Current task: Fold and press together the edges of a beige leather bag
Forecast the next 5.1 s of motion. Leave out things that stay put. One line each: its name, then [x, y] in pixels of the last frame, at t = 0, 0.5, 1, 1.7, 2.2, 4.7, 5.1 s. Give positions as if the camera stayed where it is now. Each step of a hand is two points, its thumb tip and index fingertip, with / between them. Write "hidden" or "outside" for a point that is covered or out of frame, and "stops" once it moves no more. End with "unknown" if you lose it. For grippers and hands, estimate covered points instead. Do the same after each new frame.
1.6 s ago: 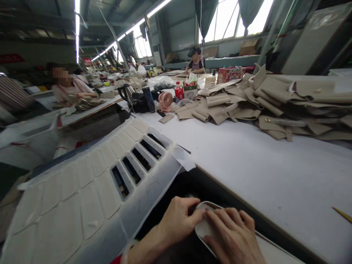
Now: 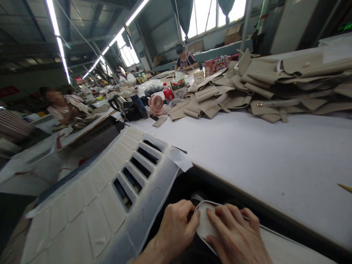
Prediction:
beige leather bag: [259, 243] [267, 248] [264, 247] [260, 242] [258, 240] [258, 249] [261, 254]
left hand: [198, 212]/[195, 222] [200, 211]/[193, 222] [196, 208]/[205, 204] [199, 210]/[203, 210] [202, 215]/[203, 212] outside outside
right hand: [214, 228]/[207, 215] [208, 233]/[207, 215] [210, 232]/[207, 214] [205, 237]/[207, 214] [205, 237]/[206, 212] unknown

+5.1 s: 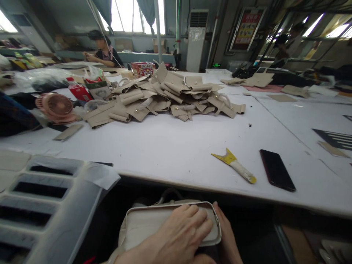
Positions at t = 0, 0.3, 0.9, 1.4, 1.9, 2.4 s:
left hand: outside/[211, 233] [204, 215]/[211, 213] [203, 201]/[207, 209] [204, 202]/[212, 208] [204, 204]/[211, 210] [191, 206]/[204, 201]

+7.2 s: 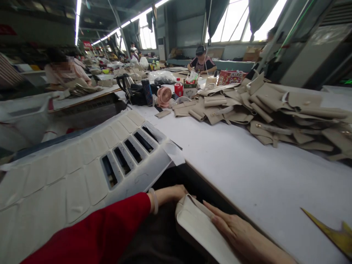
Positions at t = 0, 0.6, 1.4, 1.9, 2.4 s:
beige leather bag: [205, 231] [225, 246] [220, 243] [221, 241] [215, 238]
left hand: [178, 166]/[182, 174] [204, 213]/[203, 209] outside outside outside
right hand: [212, 216]/[205, 201] [244, 241]/[229, 226] unknown

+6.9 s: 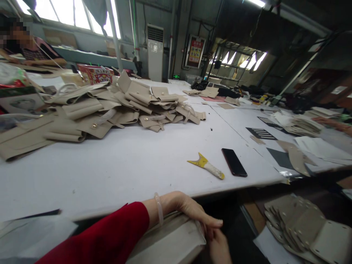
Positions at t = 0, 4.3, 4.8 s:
beige leather bag: [169, 242] outside outside
yellow forked tool with taped handle: [207, 166] [198, 216] [204, 222]
left hand: [222, 226]/[210, 247] [196, 225]/[192, 235] [194, 222]/[192, 230]
right hand: [208, 219]/[203, 225] [185, 214]/[184, 228] unknown

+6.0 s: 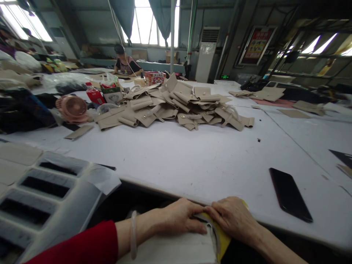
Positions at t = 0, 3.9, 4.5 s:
beige leather bag: [172, 246] [143, 240] [131, 249]
yellow forked tool with taped handle: [224, 224] [133, 207] [139, 211]
left hand: [207, 235]/[214, 221] [122, 217]/[129, 219] [116, 241]/[119, 246]
right hand: [207, 208]/[218, 219] [104, 226]/[124, 216] [110, 224]/[130, 218]

